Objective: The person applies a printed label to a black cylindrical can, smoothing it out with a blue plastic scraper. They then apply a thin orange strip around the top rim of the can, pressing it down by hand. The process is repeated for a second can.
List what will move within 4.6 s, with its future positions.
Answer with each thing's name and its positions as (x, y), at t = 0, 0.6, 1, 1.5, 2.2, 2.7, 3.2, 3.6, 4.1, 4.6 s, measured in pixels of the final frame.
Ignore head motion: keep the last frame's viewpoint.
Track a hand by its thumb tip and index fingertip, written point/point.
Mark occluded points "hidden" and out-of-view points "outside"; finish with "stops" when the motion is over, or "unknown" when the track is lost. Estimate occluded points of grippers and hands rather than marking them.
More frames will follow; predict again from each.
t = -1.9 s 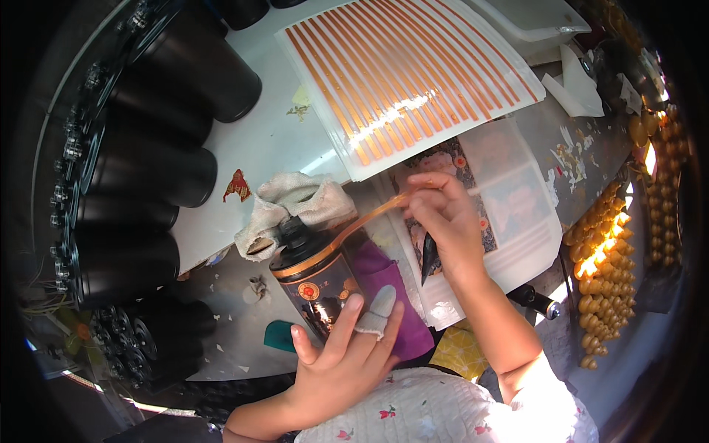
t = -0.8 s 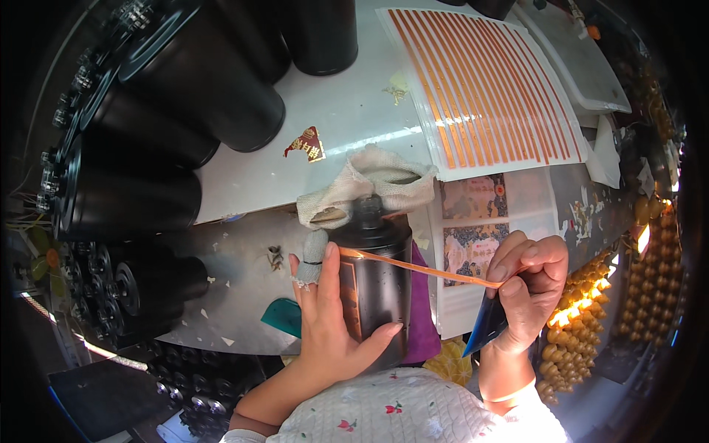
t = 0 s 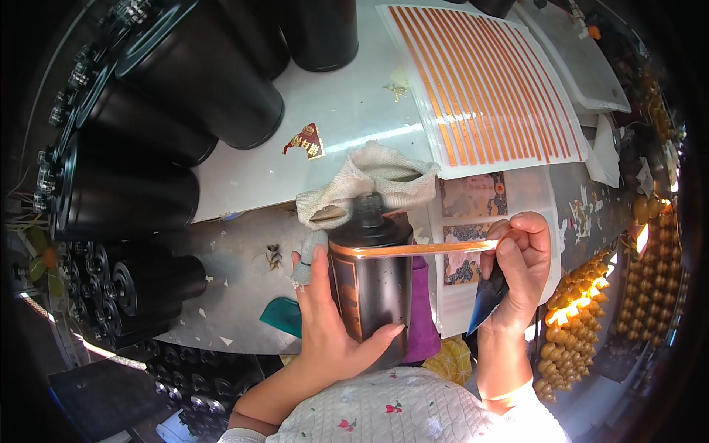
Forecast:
thin orange strip: (410, 249) (410, 248) (409, 247) (393, 240) (372, 249) (388, 244) (369, 248) (366, 249) (377, 248) (374, 248)
blue plastic scraper: (486, 301) (481, 295) (476, 291) (457, 278) (429, 305) (433, 280) (432, 280) (435, 316) hidden hidden
left hand: (398, 324)/(322, 251) (396, 325)/(323, 251) (389, 320)/(369, 259) (400, 344)/(425, 312) (396, 339)/(311, 259) (391, 327)/(391, 265) (394, 328)/(341, 257) (395, 326)/(320, 250) (376, 323)/(314, 246) (376, 318)/(323, 249)
right hand: (502, 239)/(514, 218) (495, 233)/(504, 213) (488, 230)/(497, 211) (460, 221)/(464, 204) (411, 250)/(422, 214) (393, 279)/(409, 222) (392, 279)/(404, 219) (400, 294)/(407, 237) (378, 312)/(376, 256) (368, 319)/(360, 266)

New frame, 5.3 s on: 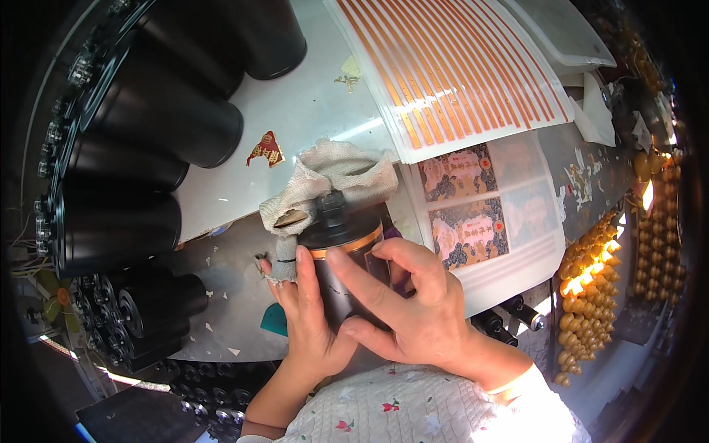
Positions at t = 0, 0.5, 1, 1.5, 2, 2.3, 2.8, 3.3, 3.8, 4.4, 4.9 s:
black cylindrical can with printed label: (343, 290) (349, 286) (354, 284) (365, 281) (348, 276) (327, 274) (345, 287) (345, 286) (339, 283) (338, 283) (345, 282)
thin orange strip: (352, 245) (340, 250) (348, 247) (361, 238) (339, 240) (305, 237) (321, 234) (323, 234) (318, 234) stops
blue plastic scraper: hidden hidden hidden hidden (459, 246) (349, 246) (391, 231) (402, 223) (405, 221) (408, 226) (421, 255)
left hand: (368, 319)/(294, 249) (371, 322)/(294, 248) (357, 315)/(315, 258) (357, 309)/(348, 255) (391, 341)/(394, 306) (377, 335)/(384, 326) (387, 349)/(362, 324) (370, 339)/(346, 314) (366, 338)/(317, 301) (367, 333)/(292, 287) (368, 328)/(303, 284)
right hand: (353, 320)/(338, 259) (353, 322)/(362, 236) (359, 315)/(404, 210) (375, 303)/(410, 211) (482, 210)/(468, 188) (362, 257)/(359, 216) (389, 237)/(406, 201) (396, 229)/(409, 194) (398, 230)/(409, 196) (409, 227)/(415, 202) (382, 266)/(380, 251)

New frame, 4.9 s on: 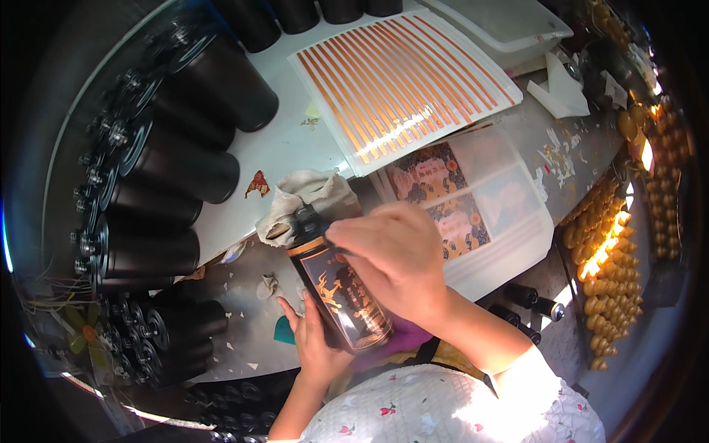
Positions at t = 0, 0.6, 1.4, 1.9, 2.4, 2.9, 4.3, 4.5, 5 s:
black cylindrical can with printed label: (339, 288) (355, 309) (347, 284) (336, 284) (339, 285) stops
thin orange strip: (309, 246) (314, 241) (321, 234) (310, 222) (319, 230) (317, 231) (310, 224) stops
thin orange strip: hidden hidden hidden (475, 58) (473, 54) (507, 71) (373, 349) (375, 348) (381, 345)
blue plastic scraper: (391, 251) (411, 281) (452, 271) (471, 266) (511, 120) (543, 126) hidden hidden (489, 329)
left hand: (368, 329)/(301, 290) (401, 294)/(360, 223) (379, 338)/(365, 294) (369, 328)/(316, 288) (367, 325)/(315, 291) (378, 331)/(320, 294) (334, 347)/(329, 350) (335, 345)/(331, 348) (342, 343)/(333, 345)
right hand: (351, 259)/(338, 241) (412, 277)/(404, 274) (411, 274)/(383, 240) (452, 229)/(446, 213) (499, 78)/(497, 87) (545, 65)/(539, 69) (451, 308)/(454, 309) (454, 305)/(457, 306) (473, 293)/(474, 294)

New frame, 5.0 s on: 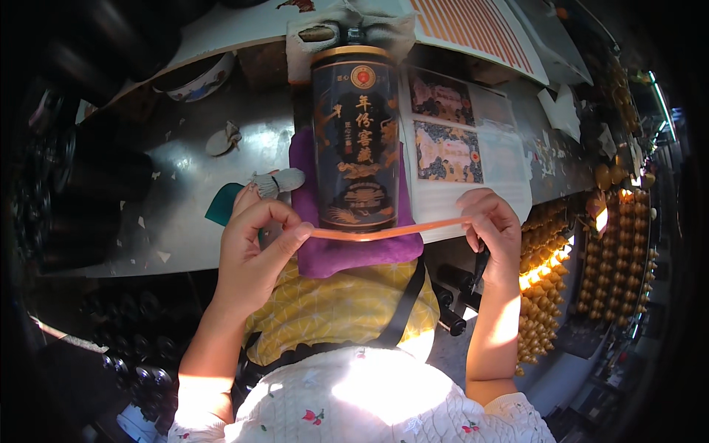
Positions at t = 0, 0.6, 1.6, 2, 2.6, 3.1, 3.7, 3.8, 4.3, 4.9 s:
thin orange strip: (382, 234) (378, 233) (389, 234) (386, 234) (388, 233) (391, 233) (378, 235) (378, 235) (361, 241) (365, 240)
blue plastic scraper: (481, 264) (485, 261) (483, 255) (482, 257) (479, 258) (478, 257) (453, 259) (449, 260) (419, 262) (423, 251)
left hand: (310, 233)/(294, 236) (305, 231)/(292, 233) (326, 273)/(307, 214) (364, 303)/(314, 228) (368, 304)/(319, 226) (380, 311)/(349, 245) (368, 305)/(322, 235) (369, 301)/(323, 231) (368, 297)/(336, 235) (369, 295)/(336, 234)
right hand: (472, 218)/(473, 219) (480, 216)/(478, 216) (478, 213)/(476, 214) (478, 213)/(475, 214) (474, 212)/(473, 214) (471, 211)/(471, 214) (470, 197)/(476, 176) (432, 228)/(437, 202) (375, 258)/(373, 233) (383, 251)/(381, 228)

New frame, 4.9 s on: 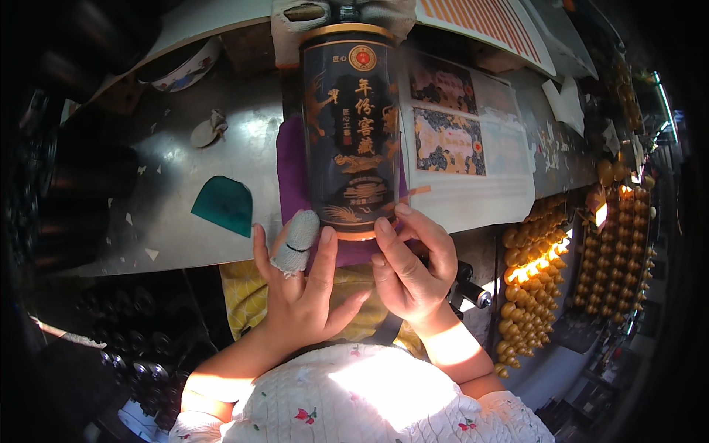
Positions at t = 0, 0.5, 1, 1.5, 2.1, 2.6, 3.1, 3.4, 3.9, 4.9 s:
black cylindrical can with printed label: (352, 131) (355, 131) (361, 131) (362, 131) (369, 129) (366, 131) (358, 127) (348, 130) (341, 132) (340, 131)
thin orange strip: (359, 236) (361, 233) (371, 234) (373, 233) (376, 231) (376, 232) (383, 228) (359, 232) (358, 233) (377, 225)
blue plastic scraper: (421, 251) (424, 240) hidden hidden hidden hidden (412, 277) (415, 282) hidden hidden
left hand: (362, 293)/(326, 231) (336, 237)/(311, 176) (339, 233)/(324, 181) (362, 285)/(325, 218) (374, 297)/(330, 224) (384, 307)/(349, 243) (389, 294)/(389, 257) (389, 288)/(404, 255) (364, 224)/(342, 149) (343, 235)/(312, 155)
right hand: (377, 248)/(375, 225) (368, 234)/(410, 151) (380, 233)/(414, 149) (384, 232)/(418, 148) (389, 229)/(420, 148) (386, 230)/(419, 148) (418, 208)/(407, 152) (412, 214)/(405, 152) (392, 232)/(389, 170) (457, 239)/(463, 237)

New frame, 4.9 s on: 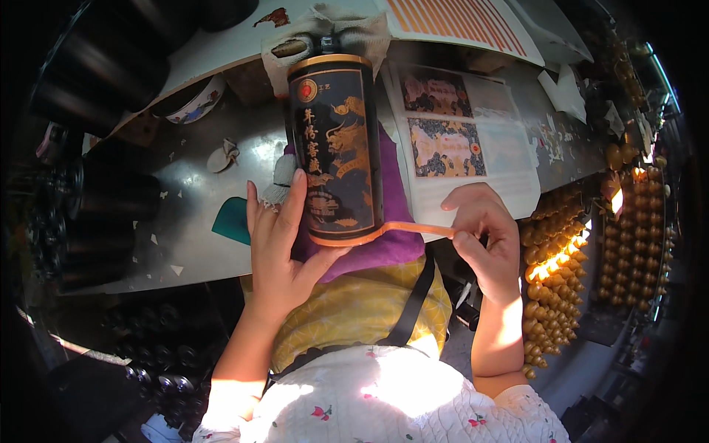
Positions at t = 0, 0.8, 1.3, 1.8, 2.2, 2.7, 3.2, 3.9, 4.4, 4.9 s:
thin orange strip: (379, 231) (408, 237) (422, 238) (419, 238) (413, 259) (420, 238) (426, 240) (410, 233) (399, 225) (393, 227)
blue plastic scraper: hidden (495, 288) (506, 273) (500, 278) (497, 299) (509, 273) (514, 276) (491, 264) hidden hidden
left hand: (348, 243)/(312, 173) (330, 236)/(314, 173) (331, 233)/(309, 170) (349, 292)/(296, 223) (364, 298)/(317, 234) (370, 298)/(323, 241) (367, 292)/(327, 237) (372, 290)/(332, 236) (368, 288)/(331, 237) (374, 296)/(354, 269)
right hand: (454, 239)/(460, 237) (499, 250)/(499, 245) (532, 234)/(516, 216) (523, 262)/(505, 221) (521, 282)/(513, 246) (523, 229)/(518, 223) (531, 240)/(525, 229) (492, 218)/(495, 222) (463, 196)/(465, 201) (457, 195)/(458, 197)

